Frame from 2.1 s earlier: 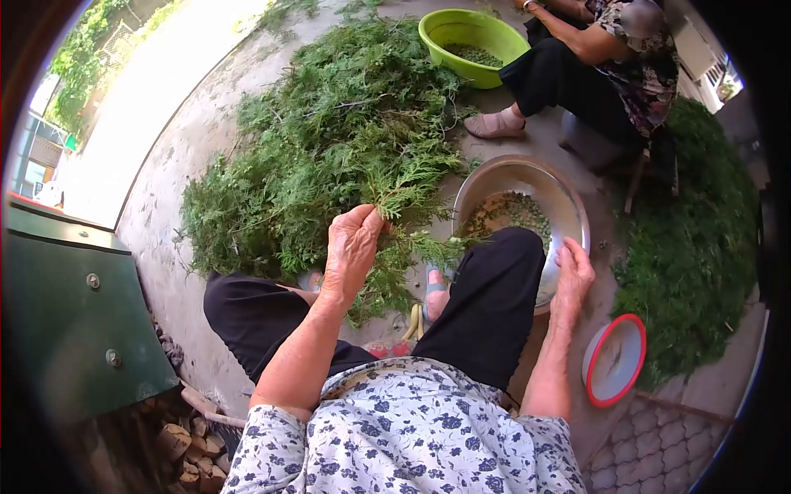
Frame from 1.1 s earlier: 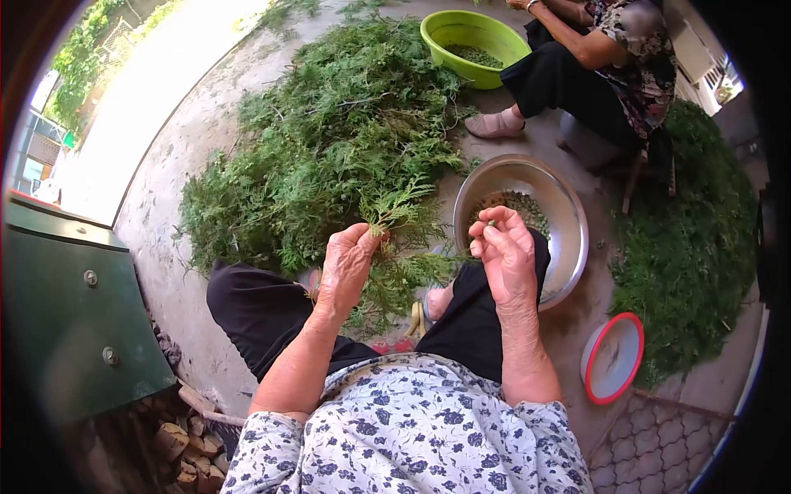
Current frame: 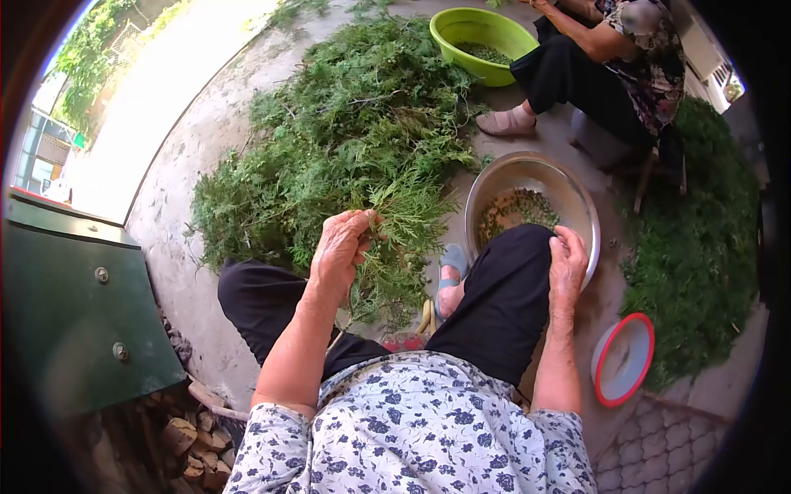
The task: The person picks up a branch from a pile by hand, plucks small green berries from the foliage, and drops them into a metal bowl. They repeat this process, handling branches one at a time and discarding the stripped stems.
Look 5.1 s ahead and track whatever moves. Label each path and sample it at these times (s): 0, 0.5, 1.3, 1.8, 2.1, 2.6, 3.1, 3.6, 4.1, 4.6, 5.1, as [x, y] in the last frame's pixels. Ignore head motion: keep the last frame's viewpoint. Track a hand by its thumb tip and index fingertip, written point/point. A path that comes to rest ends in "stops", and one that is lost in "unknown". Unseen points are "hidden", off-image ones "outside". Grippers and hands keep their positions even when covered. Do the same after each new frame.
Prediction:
cypress branch with green berries: [395, 245] [393, 255] [387, 245] [404, 242] [391, 236] [390, 239] [398, 238] [407, 236] [363, 245] [359, 246] [353, 257]
left hand: [371, 211]/[376, 221] [378, 233]/[377, 246] [396, 251]/[398, 268] [408, 257]/[410, 260] [397, 244]/[399, 250] [395, 252]/[395, 258] [403, 249]/[399, 260] [418, 253]/[411, 265] [337, 207]/[334, 224] [308, 199]/[301, 234] [324, 208]/[327, 220]
right hand: [555, 242]/[558, 230] [421, 230]/[422, 215] [434, 224]/[433, 214] [445, 224]/[443, 229] [434, 244]/[438, 233] [456, 213]/[452, 206] [425, 254]/[422, 229] [427, 256]/[430, 241] [575, 241]/[576, 230] [402, 269]/[400, 256] [386, 253]/[376, 251]

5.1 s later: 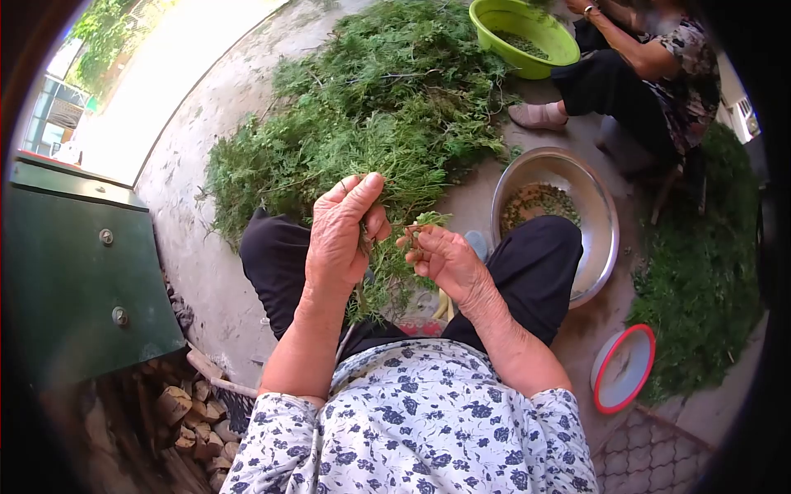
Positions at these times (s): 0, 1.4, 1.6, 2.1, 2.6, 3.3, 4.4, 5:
cypress branch with green berries: [393, 235] [408, 240] [406, 243] [389, 220] [389, 215] [407, 232] [412, 241] [406, 228]
left hand: [374, 178]/[374, 191] [396, 216]/[389, 208] [402, 216]/[393, 205] [379, 158]/[372, 166] [384, 156]/[368, 135] [399, 257]/[402, 263] [416, 235]/[439, 215] [415, 207]/[414, 205]
right hand: [424, 233]/[413, 230] [478, 211]/[472, 200] [480, 200]/[474, 188] [509, 224]/[502, 217] [386, 247]/[383, 254] [403, 249]/[396, 254] [392, 262]/[393, 276] [391, 264]/[391, 276]

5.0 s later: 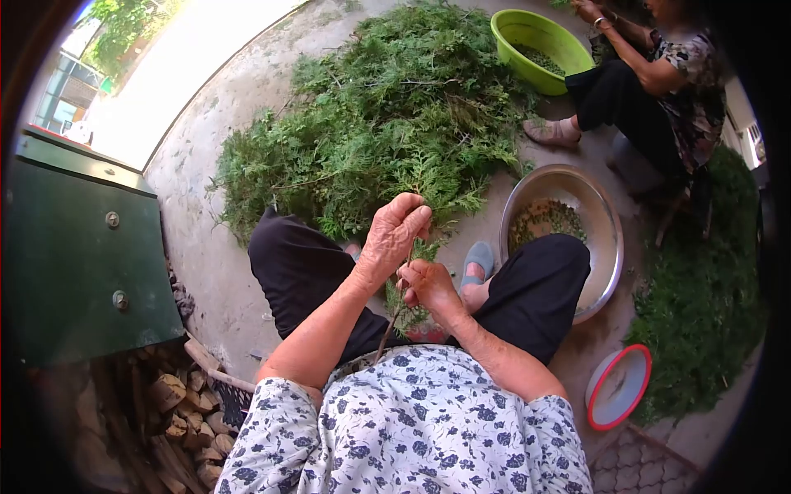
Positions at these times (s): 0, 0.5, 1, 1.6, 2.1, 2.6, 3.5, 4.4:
cypress branch with green berries: [420, 235] [413, 235] [404, 234] [415, 241] [416, 240] [415, 235] [415, 243] [419, 256]
left hand: [432, 215]/[431, 213] [398, 214]/[399, 212] [389, 215]/[387, 220] [415, 233]/[414, 235] [387, 204]/[384, 215] [372, 199]/[371, 209] [405, 256]/[410, 257] [408, 252]/[416, 257]
right hand: [403, 269]/[401, 281] [397, 274]/[398, 284] [400, 275]/[402, 278] [427, 231]/[422, 234] [588, 228]/[583, 220] [412, 255]/[404, 254] [416, 262]/[420, 256] [453, 243]/[453, 230]

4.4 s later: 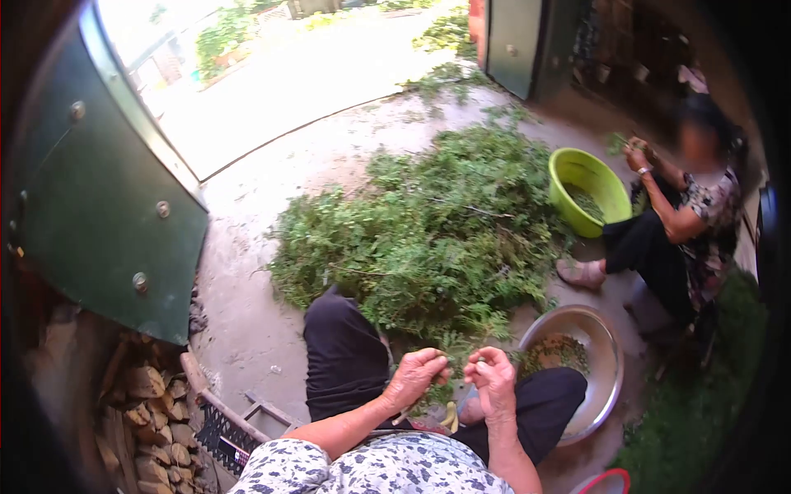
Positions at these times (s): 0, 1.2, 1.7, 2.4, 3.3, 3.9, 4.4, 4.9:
cypress branch with green berries: [451, 364] [471, 358] [467, 357] [482, 333] [454, 326] [464, 345] [468, 344] [472, 347]
left hand: [445, 359]/[449, 365] [456, 341]/[458, 348] [446, 337]/[452, 349] [425, 327]/[413, 305] [480, 297]/[478, 297] [494, 332]/[490, 334] [495, 339]/[488, 338] [495, 341]/[497, 339]
right hand: [481, 360]/[483, 350] [571, 363]/[572, 354] [464, 373]/[444, 386] [485, 343]/[490, 332] [455, 392]/[455, 386] [496, 332]/[507, 320] [564, 341]/[556, 331] [521, 343]/[527, 326]

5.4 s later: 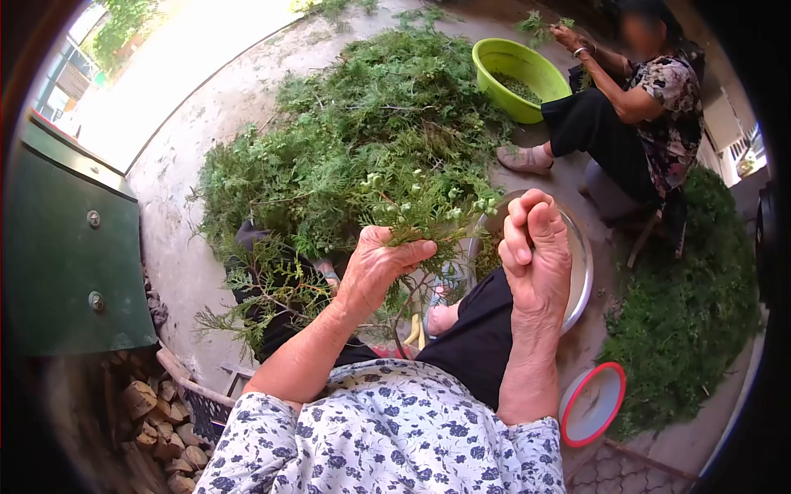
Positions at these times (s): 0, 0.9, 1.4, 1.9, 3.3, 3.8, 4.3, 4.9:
cypress branch with green berries: [395, 249] [408, 245] [408, 244] [419, 248] [432, 260] [420, 246] stops
left hand: [431, 243]/[430, 239] [433, 242]/[427, 239] [435, 245]/[430, 240] [449, 258]/[449, 250] [455, 271]/[459, 260] [447, 243]/[442, 244] [448, 230]/[454, 219] [452, 241]/[452, 238]
right hand: [552, 205]/[531, 198] [492, 229]/[488, 215] [470, 239]/[452, 236] [586, 263]/[591, 254] [539, 219]/[527, 221] [583, 265]/[580, 256] [474, 259]/[480, 253] [489, 265]/[484, 251]

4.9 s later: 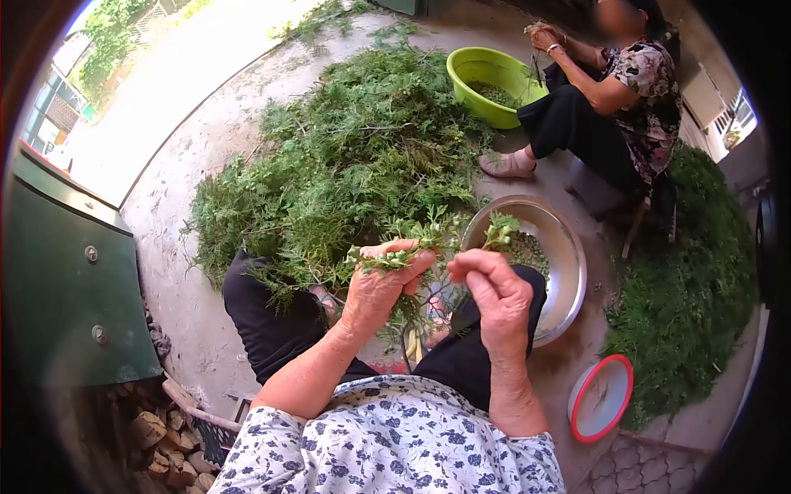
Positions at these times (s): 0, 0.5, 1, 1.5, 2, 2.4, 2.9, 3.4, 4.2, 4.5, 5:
left hand: [428, 256]/[429, 253] [428, 261]/[425, 253] [435, 270]/[431, 262] [424, 267]/[421, 264] [423, 259]/[420, 259] [429, 270]/[426, 266] [443, 261]/[441, 251] [444, 270]/[442, 252] [433, 269]/[439, 268] [429, 264]/[430, 259] [429, 270]/[428, 264]
right hand: [466, 275]/[460, 262] [447, 247]/[448, 237] [463, 240]/[452, 241] [443, 262]/[442, 245] [461, 252]/[449, 246] [471, 254]/[461, 251] [574, 269]/[582, 257] [452, 249]/[453, 240] [477, 257]/[475, 249] [491, 253]/[497, 243] [439, 263]/[439, 257]

